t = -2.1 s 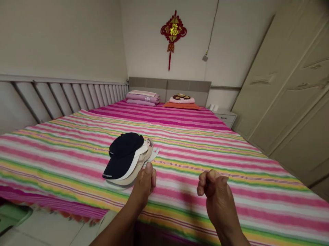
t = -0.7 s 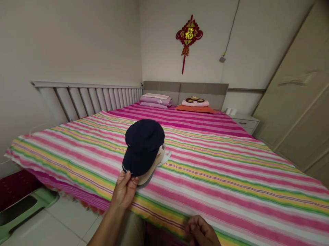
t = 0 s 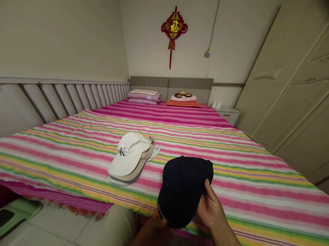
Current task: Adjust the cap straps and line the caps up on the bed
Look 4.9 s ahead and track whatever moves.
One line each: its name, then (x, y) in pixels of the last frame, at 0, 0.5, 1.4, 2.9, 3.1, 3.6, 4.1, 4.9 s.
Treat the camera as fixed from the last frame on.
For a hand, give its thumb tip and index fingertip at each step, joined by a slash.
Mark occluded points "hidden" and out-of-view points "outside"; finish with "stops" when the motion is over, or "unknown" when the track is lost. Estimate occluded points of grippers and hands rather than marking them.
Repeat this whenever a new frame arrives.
navy baseball cap: (184, 188) (185, 196) (185, 209) (187, 237) (187, 240) (186, 243) (187, 245) outside
left hand: (169, 223)/(170, 208) (155, 193)/(170, 194) (158, 187)/(161, 180) (152, 198)/(157, 192) (153, 195)/(158, 190) (154, 195)/(159, 192) (158, 190)/(161, 189) (164, 192)/(168, 192)
right hand: (205, 179)/(197, 173) (208, 185)/(202, 182) (214, 212)/(210, 203) (222, 226)/(220, 213) (224, 221)/(217, 209) (222, 227)/(210, 208) (216, 227)/(209, 205) (230, 245)/(216, 225)

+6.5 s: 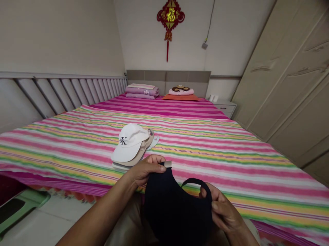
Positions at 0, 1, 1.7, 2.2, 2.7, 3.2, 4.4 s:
navy baseball cap: (177, 210) (173, 209) (172, 214) (172, 216) (171, 212) (174, 210) (176, 211)
left hand: (166, 169)/(165, 168) (167, 166)/(167, 166) (177, 175)/(176, 173) (177, 185)/(177, 175) (175, 180)/(177, 174) (176, 178)/(179, 172) (184, 186)/(184, 174)
right hand: (211, 206)/(205, 196) (210, 203)/(202, 202) (210, 194)/(205, 191) (212, 190)/(209, 192) (212, 192)/(207, 193) (208, 191)/(202, 191) (185, 177)/(184, 183)

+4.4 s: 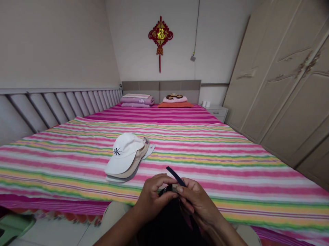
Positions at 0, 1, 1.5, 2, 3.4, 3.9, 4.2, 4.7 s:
navy baseball cap: (170, 222) (168, 231) (170, 231) (170, 233) (170, 241) stops
left hand: (178, 194)/(177, 182) (164, 185)/(168, 181) (165, 186)/(169, 182) (169, 191)/(170, 183) (168, 193)/(169, 183) (170, 196)/(170, 186) (171, 200)/(172, 189) (174, 203)/(174, 191)
right hand: (177, 185)/(177, 191) (181, 185)/(186, 196) (179, 188)/(184, 199) (178, 187)/(182, 200) (178, 192)/(179, 197) (177, 192)/(177, 204) (175, 195)/(178, 205) (175, 199)/(184, 197)

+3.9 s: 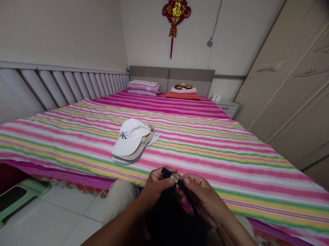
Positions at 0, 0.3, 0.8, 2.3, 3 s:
navy baseball cap: (173, 219) (174, 219) (174, 218) (175, 216) (184, 214)
left hand: (176, 181)/(175, 171) (177, 183)/(177, 175) (179, 187)/(179, 176) (172, 174)/(170, 179) (177, 173)/(174, 176)
right hand: (184, 178)/(182, 188) (181, 180)/(183, 189) (181, 183)/(189, 183) (194, 188)/(186, 195) (196, 177)/(196, 187)

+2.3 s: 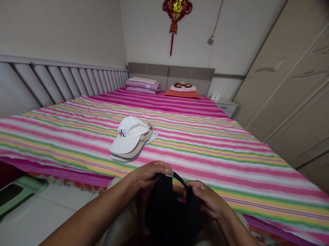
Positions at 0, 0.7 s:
navy baseball cap: (173, 213) (182, 212)
right hand: (192, 186)/(184, 193) (195, 175)/(194, 185)

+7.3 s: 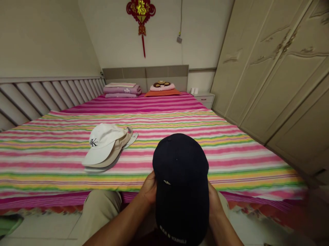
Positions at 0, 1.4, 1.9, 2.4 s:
navy baseball cap: (181, 184) (201, 190) (197, 192) (195, 189)
left hand: (164, 169)/(173, 169) (176, 173)/(190, 172) (174, 163)/(195, 171) (174, 176)/(185, 174)
right hand: (206, 168)/(193, 168) (219, 169)/(207, 163) (231, 187)/(210, 179) (217, 174)/(204, 170)

